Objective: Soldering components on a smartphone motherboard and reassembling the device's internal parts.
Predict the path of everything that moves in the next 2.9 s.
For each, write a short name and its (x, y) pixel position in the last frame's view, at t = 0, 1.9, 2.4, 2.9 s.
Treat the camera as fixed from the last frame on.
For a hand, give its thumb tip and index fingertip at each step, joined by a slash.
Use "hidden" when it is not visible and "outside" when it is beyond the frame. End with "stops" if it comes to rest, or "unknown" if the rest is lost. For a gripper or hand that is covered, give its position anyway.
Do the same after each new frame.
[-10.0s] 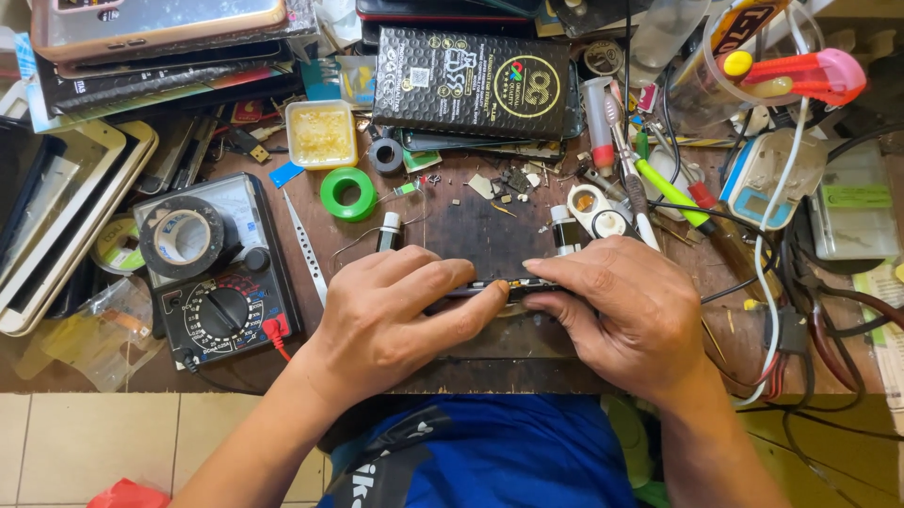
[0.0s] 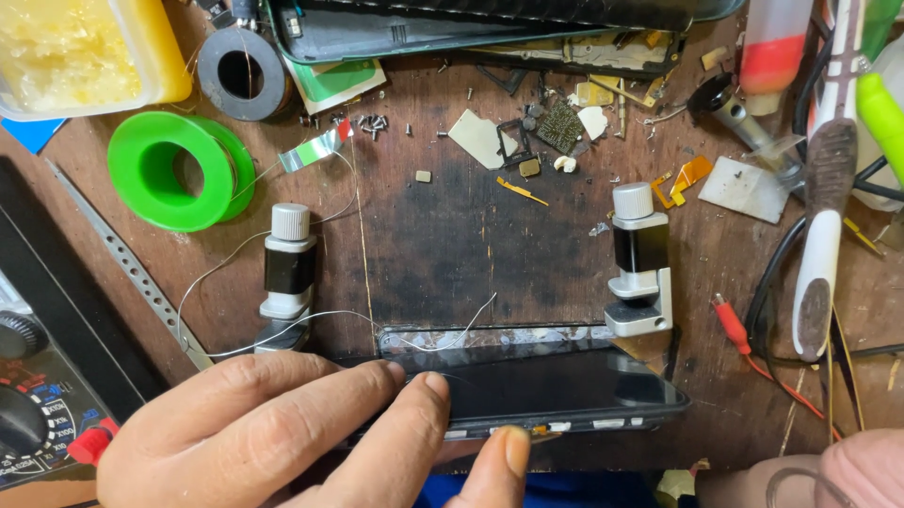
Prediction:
black smartphone: (494, 392) (511, 396) (512, 397) (500, 444)
left hand: (503, 405)/(457, 376) (522, 439)/(469, 394) (524, 447)/(473, 393) (501, 443)/(479, 493)

